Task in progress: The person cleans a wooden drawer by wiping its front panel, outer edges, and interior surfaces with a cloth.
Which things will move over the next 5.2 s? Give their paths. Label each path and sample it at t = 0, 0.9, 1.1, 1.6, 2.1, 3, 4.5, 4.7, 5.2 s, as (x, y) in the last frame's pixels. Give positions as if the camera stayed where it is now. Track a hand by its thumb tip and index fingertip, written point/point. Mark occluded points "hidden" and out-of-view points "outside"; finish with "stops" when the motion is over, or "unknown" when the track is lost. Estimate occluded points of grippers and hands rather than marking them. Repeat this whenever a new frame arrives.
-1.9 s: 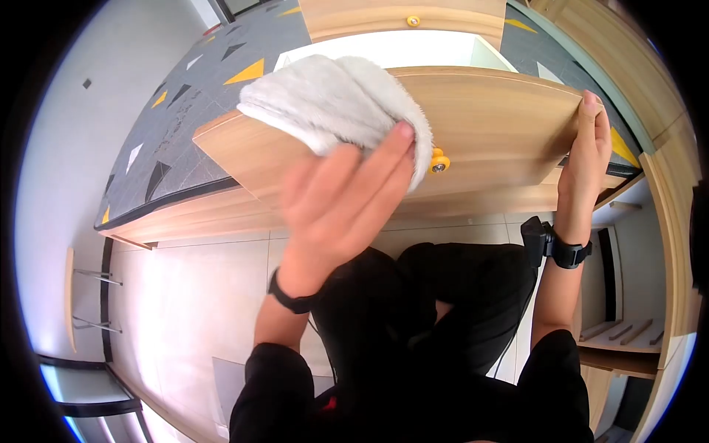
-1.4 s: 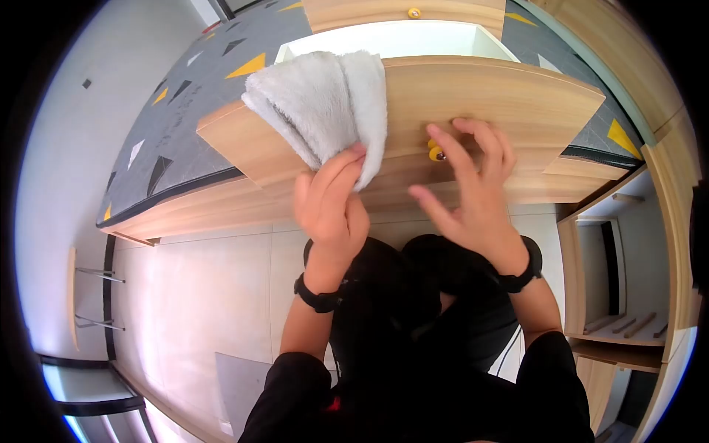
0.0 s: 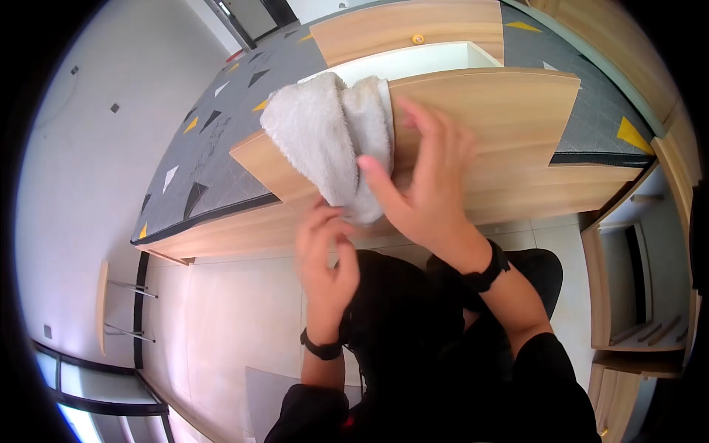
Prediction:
light grey cloth: (332, 138) (336, 148) (416, 58) (446, 145) (459, 172) (466, 223) (450, 224) (428, 234) (411, 129)
left hand: (343, 219)/(341, 203) (323, 206)/(334, 175) (411, 140)/(429, 121) (371, 189)/(370, 187) (418, 174)/(409, 151) (430, 217)/(432, 198) (378, 211)/(354, 195) (358, 221)/(338, 207) (414, 171)/(374, 128)
right hand: (376, 148)/(388, 93) (379, 194)/(375, 216) (430, 136)/(422, 152) (473, 179)/(477, 156) (439, 182)/(439, 145) (448, 225)/(451, 200) (462, 220)/(467, 196) (461, 235)/(467, 209) (405, 151)/(404, 125)

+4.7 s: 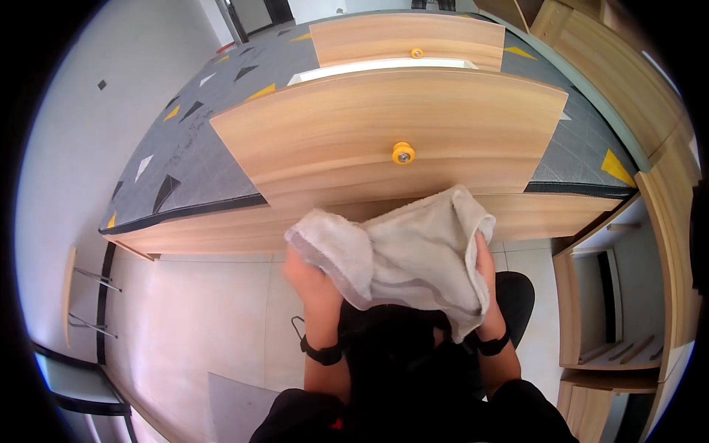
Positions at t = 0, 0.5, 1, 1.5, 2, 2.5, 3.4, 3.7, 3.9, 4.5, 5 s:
light grey cloth: (408, 255) (402, 146) (413, 173) (409, 185) (448, 266) (411, 229) (428, 237) (392, 229) (355, 236) (406, 213) (398, 237)
left hand: (336, 236)/(316, 220) (402, 191)/(367, 142) (406, 211)/(378, 176) (406, 210)/(372, 181) (397, 258)/(405, 236) (385, 250)/(393, 234) (397, 252)/(405, 229) (370, 240)/(355, 217) (357, 242)/(333, 224) (398, 230)/(388, 205) (408, 251)/(399, 226)
right hand: (440, 257)/(447, 232) (390, 167)/(393, 140) (385, 202)/(393, 170) (393, 194)/(408, 157) (424, 275)/(433, 232) (407, 239)/(403, 220) (437, 247)/(446, 231) (392, 244)/(393, 229) (345, 250)/(345, 232) (391, 229)/(393, 206) (398, 254)/(405, 229)

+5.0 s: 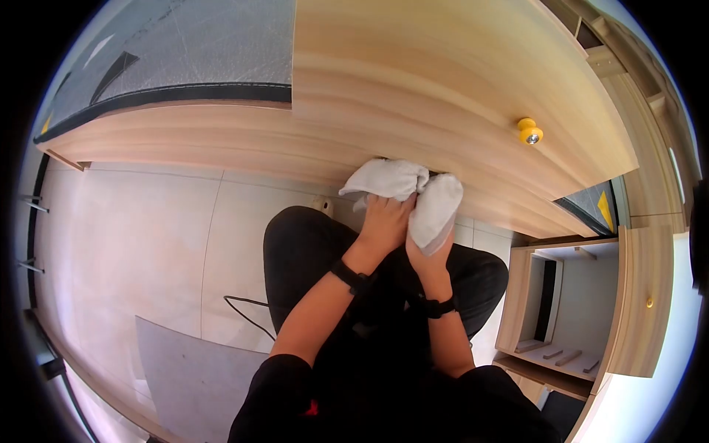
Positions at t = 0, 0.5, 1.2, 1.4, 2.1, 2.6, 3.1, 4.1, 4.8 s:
light grey cloth: (412, 190) (413, 173) (415, 179) (418, 175) (457, 194) (479, 165) (462, 183) (556, 115) (573, 152)
white drawer with wooden front: (460, 83) (460, 83) (460, 83) (460, 83) (460, 83) (460, 83) (460, 83) (497, 80) (532, 72)
left hand: (414, 207)/(416, 178) (397, 181)/(393, 149) (399, 185)/(401, 152) (400, 188)/(402, 153) (424, 208)/(439, 196) (419, 205)/(449, 199) (417, 195)/(447, 183) (555, 48)/(538, 41) (568, 110)/(552, 93)
right hand: (410, 210)/(429, 185) (414, 163)/(420, 159) (418, 184)/(426, 176) (417, 175)/(422, 168) (497, 188)/(520, 180) (509, 127)/(513, 122) (483, 182)/(495, 172) (594, 84)/(596, 128) (598, 140)/(596, 175)

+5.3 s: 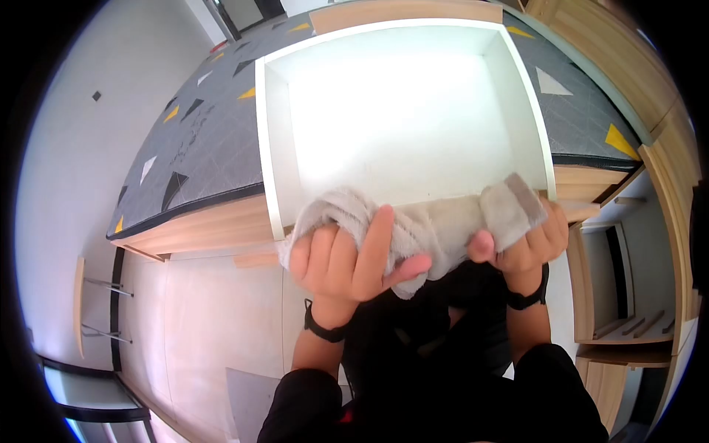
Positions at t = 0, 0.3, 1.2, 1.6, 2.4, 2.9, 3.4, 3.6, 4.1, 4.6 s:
light grey cloth: (421, 233) (432, 283) (430, 313) (431, 323) (427, 335) (438, 340) (434, 341) (437, 343) (430, 364) (423, 377)
white drawer with wooden front: (401, 138) (399, 169) (402, 194) (408, 208) (411, 225) (418, 233) (418, 239) (419, 241) (420, 250) (420, 250)
left hand: (430, 261)/(375, 211) (424, 314)/(394, 274) (425, 339)/(396, 306) (426, 347)/(401, 319) (426, 353)/(406, 332) (428, 354)/(415, 338) (429, 362)/(415, 344) (429, 368)/(416, 349) (393, 387)/(383, 367) (206, 356)/(193, 330)
right hand: (482, 233)/(496, 196) (460, 308)/(495, 258) (484, 310)/(492, 297) (478, 322)/(485, 309) (479, 337)/(484, 330) (484, 341)/(489, 331) (459, 346)/(483, 334) (461, 345)/(482, 336) (472, 379)/(489, 351) (639, 285)/(628, 263)

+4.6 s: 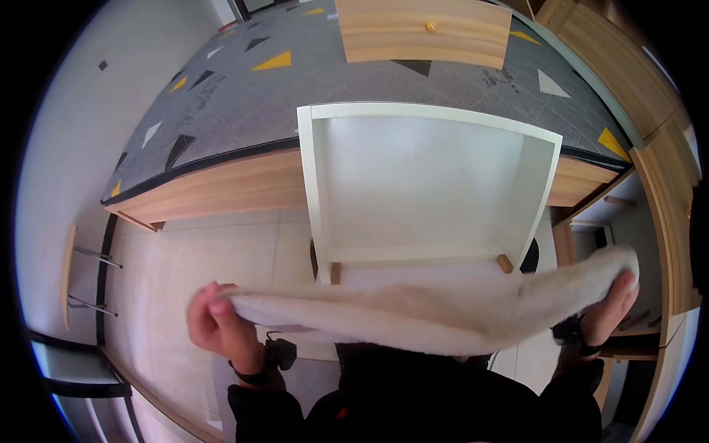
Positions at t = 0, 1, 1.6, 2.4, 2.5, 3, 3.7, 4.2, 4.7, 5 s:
light grey cloth: (432, 313) (435, 283) (447, 277) (449, 249) (452, 250) (476, 240) (451, 180) (434, 133) (432, 127) (443, 130)
white drawer with wooden front: (423, 205) (423, 205) (423, 205) (423, 205) (423, 205) (423, 205) (423, 205) (423, 205) (435, 204) (439, 207)
left hand: (206, 297)/(195, 272) (352, 303)/(361, 285) (351, 315)/(372, 289) (334, 294)/(338, 288) (339, 290)/(341, 281) (334, 288)/(328, 267) (268, 187)/(254, 159) (384, 135)/(357, 90) (406, 134)/(413, 101) (410, 135)/(418, 103)
right hand: (626, 260)/(615, 242) (536, 306)/(533, 262) (537, 289)/(525, 233) (562, 234)/(561, 212) (562, 236)/(560, 216) (600, 215)/(601, 182) (609, 181)/(611, 144) (526, 148)/(538, 99) (442, 134)/(437, 98) (474, 139)/(464, 107)

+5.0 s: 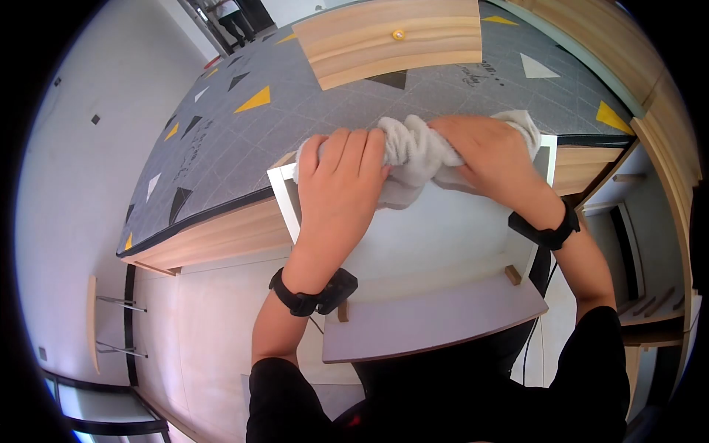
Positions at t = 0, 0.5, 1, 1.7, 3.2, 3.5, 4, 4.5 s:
light grey cloth: (415, 155) (468, 155) (446, 156) (408, 168) (417, 257) (412, 262) (419, 259) (423, 211)
left hand: (381, 167)/(380, 134) (433, 160)/(431, 128) (403, 161)/(403, 131) (347, 177)/(359, 142) (352, 291)/(374, 271) (358, 291)/(376, 273) (369, 265)/(387, 244) (363, 231)/(381, 206)
right hand: (454, 155)/(434, 123) (515, 148)/(507, 119) (486, 152)/(477, 120) (468, 156)/(440, 124) (456, 260)/(421, 249) (459, 260)/(422, 250) (457, 241)/(425, 232) (467, 190)/(439, 164)

